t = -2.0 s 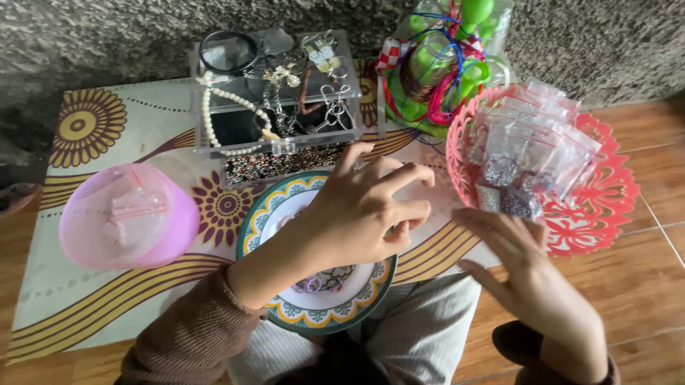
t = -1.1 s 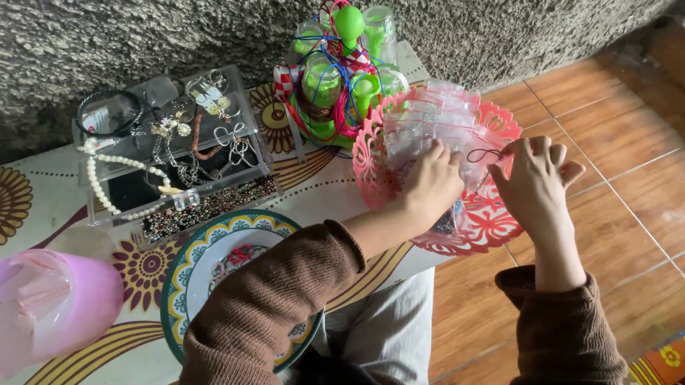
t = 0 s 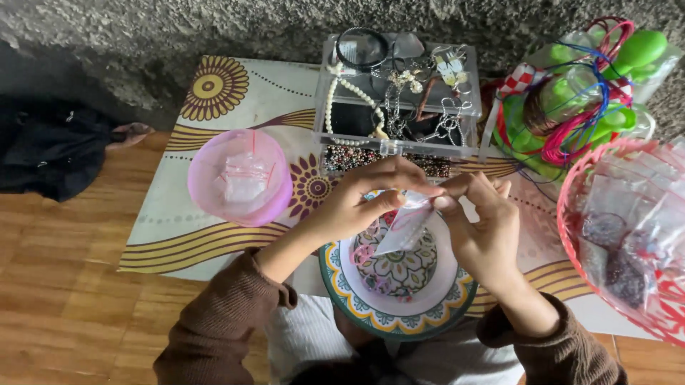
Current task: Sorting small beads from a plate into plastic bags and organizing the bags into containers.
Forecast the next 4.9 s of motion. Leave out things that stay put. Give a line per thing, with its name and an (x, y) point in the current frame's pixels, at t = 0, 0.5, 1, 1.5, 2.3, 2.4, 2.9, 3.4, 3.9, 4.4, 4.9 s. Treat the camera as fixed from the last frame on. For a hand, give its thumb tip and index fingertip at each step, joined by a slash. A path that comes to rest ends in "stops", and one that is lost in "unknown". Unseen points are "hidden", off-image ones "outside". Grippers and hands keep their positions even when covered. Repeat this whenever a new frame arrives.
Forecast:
small clear zip bag: (405, 225) (369, 213) (374, 217) (383, 205) (384, 201) (380, 198) (379, 204) (375, 203) (377, 211) (375, 207) (388, 180)
pale bead ring: hidden hidden hidden hidden hidden hidden (398, 296) (420, 208) (387, 189) (373, 211) hidden
left hand: (408, 199)/(430, 195) (371, 187)/(375, 196) (358, 181)/(412, 193) (377, 187)/(408, 208) (377, 183)/(396, 212) (374, 182)/(402, 205) (372, 185)/(407, 199) (364, 183)/(408, 195) (371, 186)/(407, 213) (364, 179)/(409, 206) (380, 190)/(411, 181)
right hand: (436, 193)/(437, 200) (392, 200)/(390, 198) (400, 204)/(399, 203) (395, 208)/(391, 204) (414, 207)/(405, 194) (425, 218)/(422, 197) (397, 302)/(400, 291) (439, 218)/(442, 205) (402, 197)/(400, 186) (398, 207)/(395, 182) (409, 161)/(409, 162)

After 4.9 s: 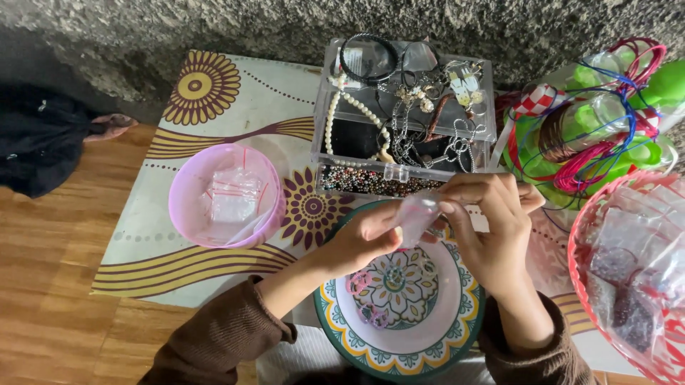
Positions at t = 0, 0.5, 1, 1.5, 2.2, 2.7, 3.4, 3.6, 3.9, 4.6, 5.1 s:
small clear zip bag: (415, 217) (404, 219) (408, 222) (417, 224) (501, 275) outside outside hidden hidden hidden hidden
left hand: (410, 235)/(438, 215) (407, 223)/(413, 234) (404, 215)/(404, 221) (407, 219)/(402, 224) (513, 275)/(490, 271) outside outside (647, 277)/outside (362, 234)/(345, 195) (196, 207)/(209, 190) (161, 202)/(161, 158)
right hand: (442, 198)/(441, 199) (428, 206)/(428, 206) (422, 213)/(425, 220) (425, 221)/(428, 221) (525, 276)/(528, 280) outside outside (647, 287)/outside (419, 260)/(419, 219) (250, 188)/(241, 174) (229, 167)/(230, 163)

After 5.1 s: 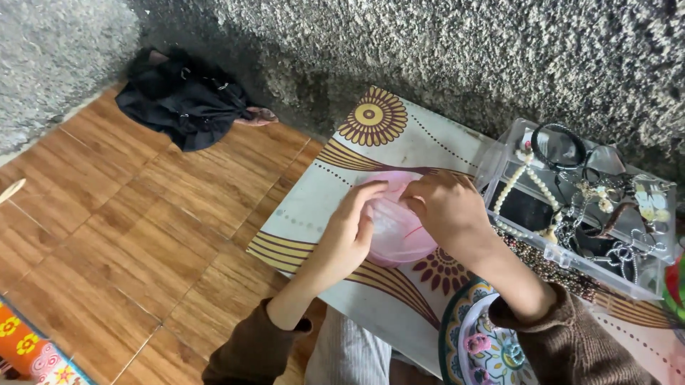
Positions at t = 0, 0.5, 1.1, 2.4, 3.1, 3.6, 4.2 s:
small clear zip bag: (394, 214) (461, 234) hidden (552, 311) (580, 307) (559, 304) (574, 313)
red bead ring: (537, 332) (537, 332) (537, 332) (584, 318) (560, 325) (543, 330) hidden
left hand: (365, 213)/(388, 180) (478, 254)/(468, 190) (575, 305)/(580, 280) (572, 343)/(586, 290) (599, 338)/(607, 290) (586, 314)/(595, 278) (575, 313)/(570, 308)
right hand: (408, 200)/(409, 197) (484, 228)/(481, 234) (574, 344)/(564, 334) (606, 318)/(605, 312) (625, 322)/(617, 307) (554, 339)/(553, 326) (578, 328)/(585, 318)

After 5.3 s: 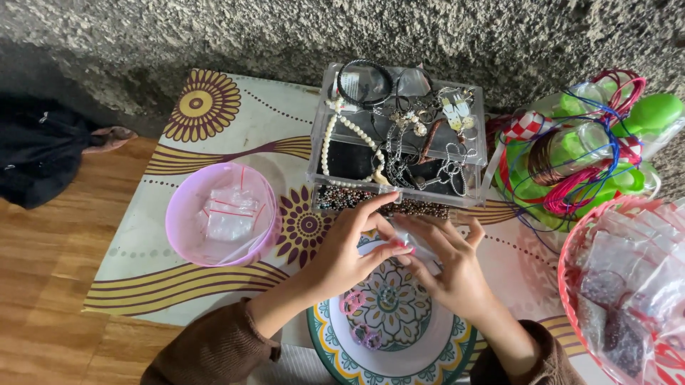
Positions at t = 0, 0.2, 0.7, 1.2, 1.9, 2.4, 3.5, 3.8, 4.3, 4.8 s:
small clear zip bag: (412, 245) (415, 244) (414, 241) (426, 250) (630, 283) (620, 275) (600, 275) stops
small clear zip bag: hidden hidden hidden hidden hidden hidden hidden (203, 227) (222, 194) (379, 349)
red bead ring: (400, 246) (402, 247) (407, 248) (423, 252) (617, 282) (601, 279) (588, 296) stops
left hand: (404, 253)/(397, 193) (403, 244)/(394, 199) (405, 238)/(399, 241) (423, 250)/(411, 254) (617, 274)/(634, 259) (589, 253)/(605, 253) (187, 203)/(176, 213) (181, 214)/(171, 215) (187, 236)/(194, 234) (286, 331)/(412, 277)
right hand: (397, 259)/(397, 221) (398, 265)/(397, 252) (419, 237)/(403, 240) (434, 249)/(433, 251) (645, 290)/(646, 275) (635, 287)/(650, 256) (278, 262)/(265, 219) (226, 239)/(230, 230) (254, 200)/(231, 191) (409, 360)/(403, 373)

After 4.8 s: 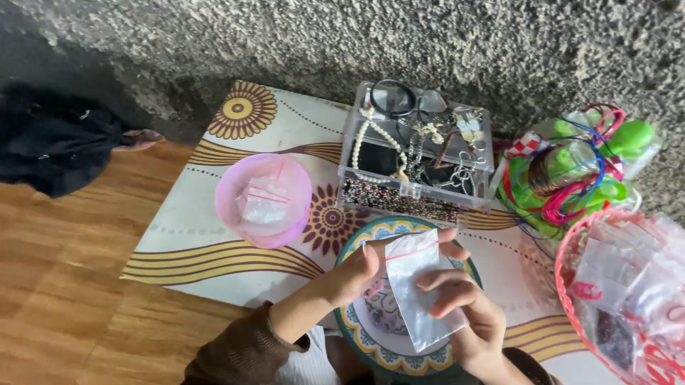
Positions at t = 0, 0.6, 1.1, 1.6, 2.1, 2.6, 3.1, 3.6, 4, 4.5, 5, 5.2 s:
small clear zip bag: (422, 289) (427, 226) (423, 243) (413, 215) (422, 215) (416, 242) (414, 257) (414, 216) (406, 224) (407, 221) (424, 224) (423, 239)
left hand: (363, 250)/(451, 232) (410, 233)/(448, 194) (414, 236)/(448, 235) (417, 222)/(425, 223) (421, 233)/(433, 209) (434, 256)/(425, 249) (434, 258)/(441, 239) (419, 216)/(424, 200) (417, 212)/(419, 212) (412, 214)/(416, 202) (435, 245)/(434, 215) (438, 265)/(447, 227)
right hand: (441, 311)/(437, 317) (488, 245)/(474, 227) (435, 297)/(431, 285) (435, 268)/(418, 241) (443, 237)/(449, 221) (429, 260)/(429, 254) (434, 262)/(436, 259) (419, 255)/(424, 243) (421, 261)/(415, 250) (432, 259)/(425, 248) (471, 233)/(479, 219) (480, 253)/(480, 247)

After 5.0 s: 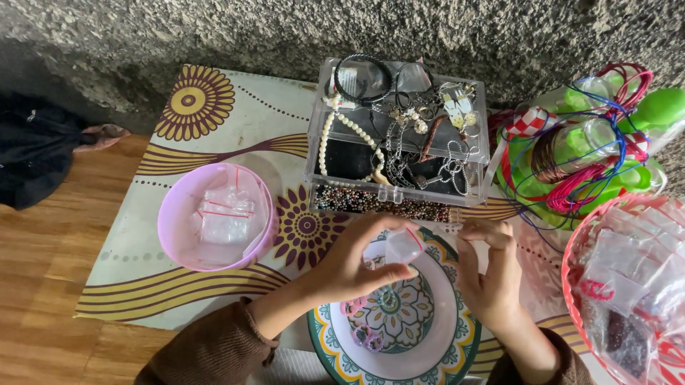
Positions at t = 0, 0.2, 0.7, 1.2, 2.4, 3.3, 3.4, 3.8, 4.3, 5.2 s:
small clear zip bag: (401, 247) (402, 263) (406, 261) (392, 241) (412, 275) (421, 236) (416, 236) (402, 238) (415, 248) (421, 234)
whitish bead ring: hidden (448, 258) (438, 256) hidden (419, 272) hidden hidden hidden hidden hidden
left hand: (414, 277)/(414, 232) (420, 295)/(430, 247) (413, 278)/(424, 260) (392, 241)/(420, 233) (413, 305)/(435, 267) (417, 266)/(412, 243) (408, 258)/(405, 253) (397, 242)/(395, 237) (407, 252)/(406, 248) (420, 237)/(416, 232)
right hand: (461, 243)/(470, 232) (474, 262)/(472, 261) (453, 258)/(464, 250) (404, 278)/(401, 255) (425, 274)/(432, 272) (418, 268)/(419, 255) (413, 269)/(418, 263) (408, 268)/(410, 250) (422, 259)/(422, 244) (445, 232)/(445, 230)

